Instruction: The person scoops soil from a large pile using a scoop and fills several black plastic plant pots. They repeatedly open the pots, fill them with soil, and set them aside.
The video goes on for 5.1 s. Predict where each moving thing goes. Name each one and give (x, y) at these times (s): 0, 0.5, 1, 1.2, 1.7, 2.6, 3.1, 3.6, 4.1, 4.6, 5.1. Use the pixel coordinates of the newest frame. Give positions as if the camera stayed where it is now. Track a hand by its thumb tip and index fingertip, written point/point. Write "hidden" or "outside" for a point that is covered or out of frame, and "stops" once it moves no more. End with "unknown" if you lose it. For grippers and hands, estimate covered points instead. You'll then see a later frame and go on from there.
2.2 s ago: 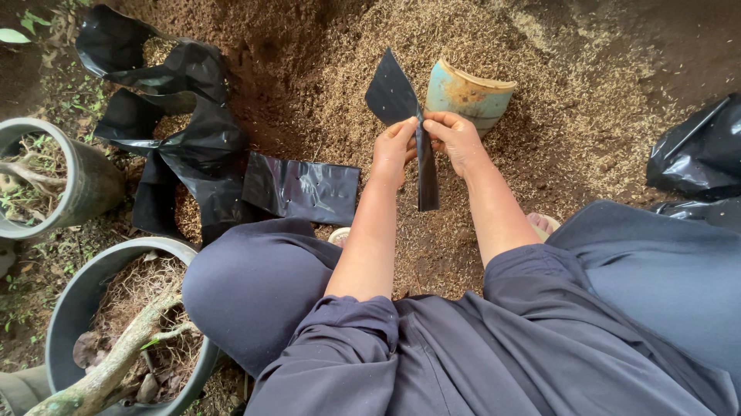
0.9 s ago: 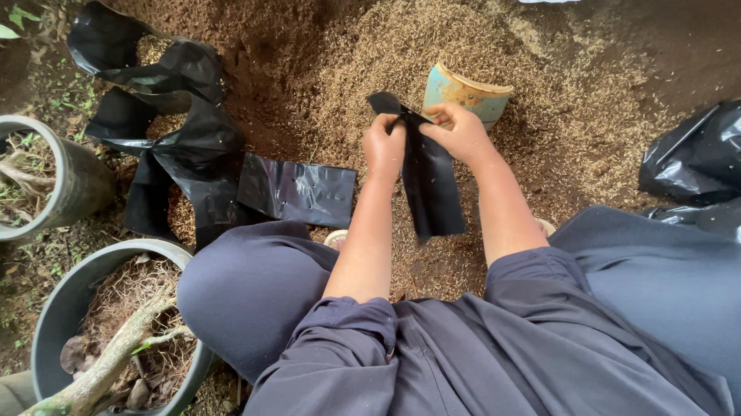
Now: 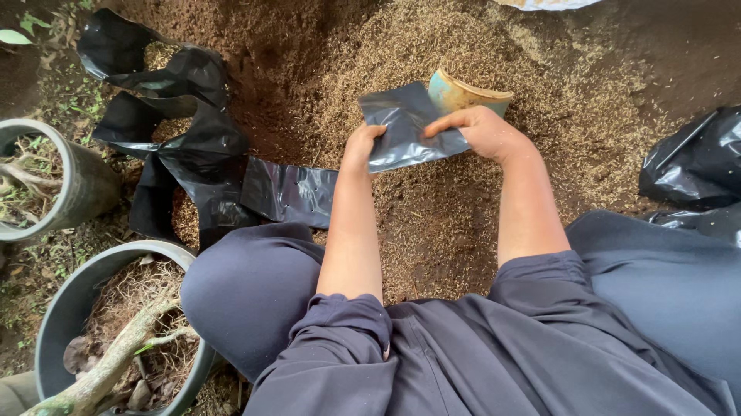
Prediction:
black plastic plant bag: (408, 127) (429, 108) (422, 102) (421, 108) (419, 108) (421, 96) (435, 90) (430, 77) (451, 79) (439, 113) (427, 130)
left hand: (383, 125)/(386, 120) (428, 117)/(433, 114) (420, 113)/(427, 111) (424, 116)/(430, 110) (426, 118)/(430, 113) (391, 119)/(394, 131) (424, 133)/(410, 129) (402, 131)/(396, 131) (405, 142)/(401, 135) (397, 123)/(407, 118) (380, 110)/(386, 115)
right hand: (447, 141)/(433, 131) (436, 110)/(434, 107) (433, 110)/(433, 114) (437, 105)/(432, 112) (435, 109)/(431, 116) (454, 109)/(452, 115) (442, 114)/(448, 120) (447, 125)/(451, 126) (437, 139)/(442, 134) (459, 125)/(456, 121) (455, 137)/(453, 132)

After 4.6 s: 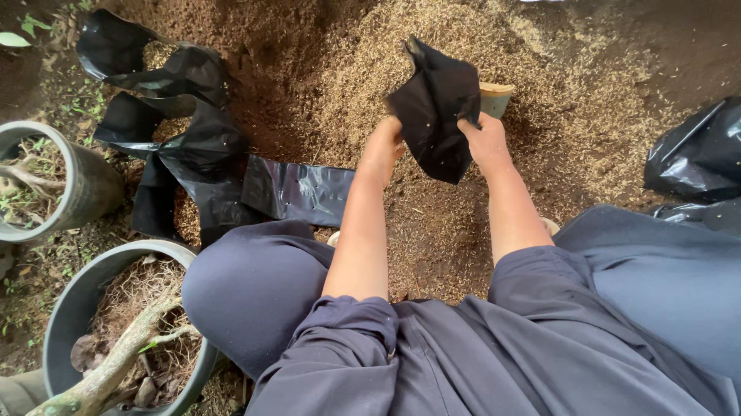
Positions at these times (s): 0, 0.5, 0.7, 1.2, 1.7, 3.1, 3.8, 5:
black plastic plant bag: (438, 110) (425, 128) (427, 116) (411, 135) (439, 116) (427, 139) (422, 146) (439, 136)
left hand: (395, 122)/(405, 116) (377, 109)/(383, 114) (355, 104)/(362, 108) (396, 95)/(399, 105) (414, 136)/(396, 115) (386, 152)/(380, 137) (377, 157)/(369, 146) (388, 135)/(385, 113)
right hand: (457, 122)/(454, 117) (454, 134)/(452, 129) (458, 144)/(459, 133) (431, 130)/(442, 95) (468, 103)/(473, 89) (456, 147)/(465, 130) (462, 151)/(469, 125) (427, 115)/(421, 124)

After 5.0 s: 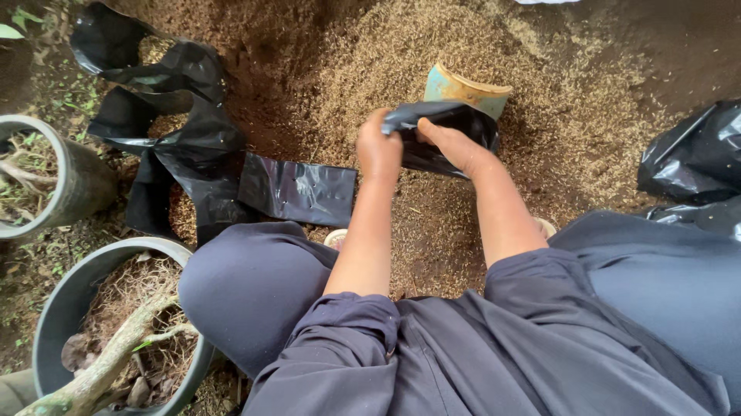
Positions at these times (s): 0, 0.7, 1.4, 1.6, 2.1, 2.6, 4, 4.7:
black plastic plant bag: (442, 135) (473, 124) (454, 114) (461, 124) (474, 122) (438, 88) (454, 119) (363, 96)
blue and tan plastic scoop: (468, 91) (468, 91) (468, 91) (468, 91) (468, 91) (468, 91) (468, 91) (441, 88)
left hand: (391, 134)/(388, 112) (418, 129)/(411, 127) (419, 131)/(413, 131) (407, 132)/(408, 137) (429, 148)/(426, 147) (374, 89)/(385, 99) (413, 127)/(392, 106) (345, 138)/(345, 139)
right hand: (431, 115)/(425, 123) (501, 87)/(482, 88) (489, 93)/(474, 89) (497, 97)/(488, 94) (509, 88)/(495, 89) (417, 147)/(416, 130) (394, 132)/(387, 130) (461, 112)/(479, 95)

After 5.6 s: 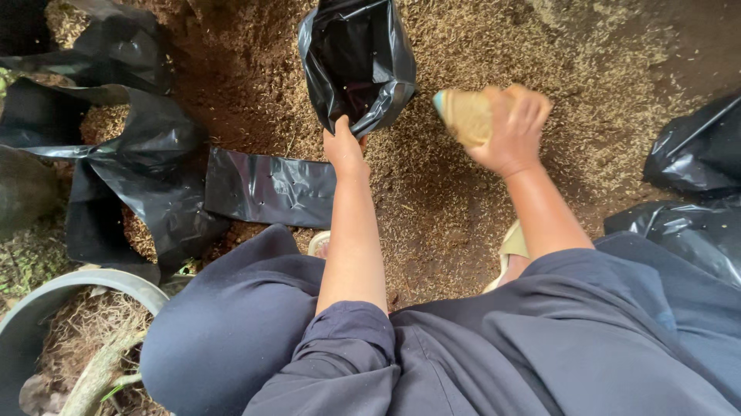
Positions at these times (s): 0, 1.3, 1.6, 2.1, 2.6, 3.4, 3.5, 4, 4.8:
black plastic plant bag: (357, 67) (351, 68) (365, 71) (390, 94) (412, 131) (399, 138) stops
blue and tan plastic scoop: (475, 118) (493, 147) (504, 121) (511, 85) (540, 68) (433, 86) (484, 52) (447, 13) (591, 124)
left hand: (342, 118)/(342, 115) (345, 124)/(344, 122) (347, 124)/(346, 123) (347, 120)/(346, 119) (365, 127)/(358, 127) (356, 123)/(356, 123) (356, 124)/(356, 125) (354, 124)/(344, 125) (361, 124)/(357, 126)
right hand: (463, 138)/(488, 92) (496, 142)/(519, 169) (499, 112)/(538, 134) (513, 89)/(539, 82) (563, 85)/(561, 71) (442, 116)/(451, 53) (480, 77)/(519, 6) (474, 40)/outside (587, 139)/(645, 114)

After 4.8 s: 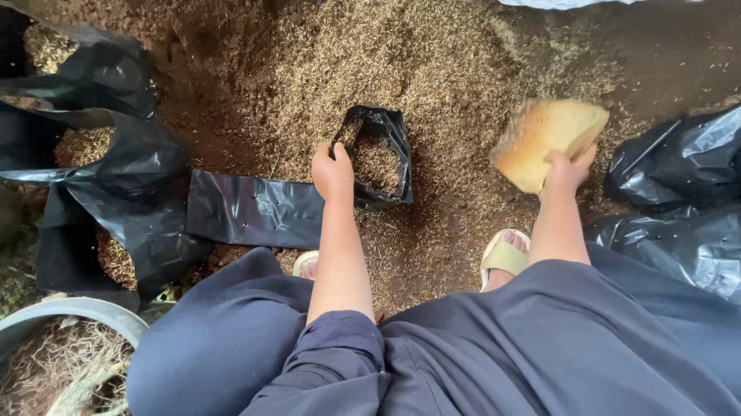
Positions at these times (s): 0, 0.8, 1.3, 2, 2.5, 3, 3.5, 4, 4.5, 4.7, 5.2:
black plastic plant bag: (375, 156) (374, 152) (375, 151) (359, 163) (371, 159) (367, 150) (375, 148) (367, 147) (365, 133) (366, 140) (375, 142)
blue and tan plastic scoop: (549, 141) (478, 116) (493, 119) (375, 143) (511, 54) (498, 89) stops
left hand: (337, 142)/(334, 144) (336, 138)/(334, 137) (334, 138)/(334, 137) (323, 139)/(323, 133) (324, 147)/(318, 145) (320, 150)/(315, 161) (315, 145)/(312, 150) (334, 156)/(328, 170) (346, 165)/(344, 182) (343, 162)/(344, 183) (341, 158)/(346, 176)
right hand: (546, 154)/(594, 131) (479, 120)/(490, 117) (496, 128)/(500, 126) (374, 169)/(390, 106) (511, 71)/(534, 72) (411, 138)/(416, 147) (417, 110)/(428, 117) (410, 106)/(421, 103) (369, 175)/(370, 177) (366, 172)/(372, 177) (351, 162)/(359, 170)

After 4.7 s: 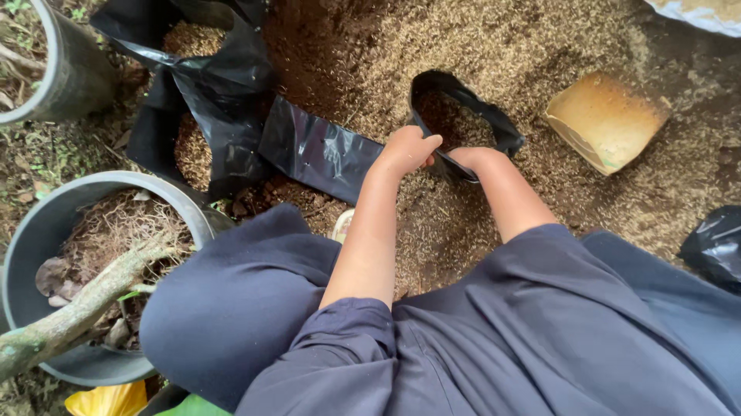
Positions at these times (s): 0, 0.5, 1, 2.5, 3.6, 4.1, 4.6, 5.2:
black plastic plant bag: (461, 124) (469, 129) (469, 132) (458, 134) (469, 117) (460, 110) (470, 116) (478, 126)
left hand: (438, 136)/(428, 158) (439, 132)/(435, 152) (441, 128)/(432, 140) (444, 138)/(419, 138) (448, 124)/(442, 130) (440, 139)/(426, 140) (420, 130)/(413, 123) (486, 94)/(486, 65)
right hand: (442, 157)/(444, 163) (429, 141)/(433, 152) (418, 140)/(422, 146) (462, 133)/(504, 87) (443, 120)/(441, 125) (436, 130)/(436, 128) (530, 96)/(534, 92) (610, 132)/(584, 156)

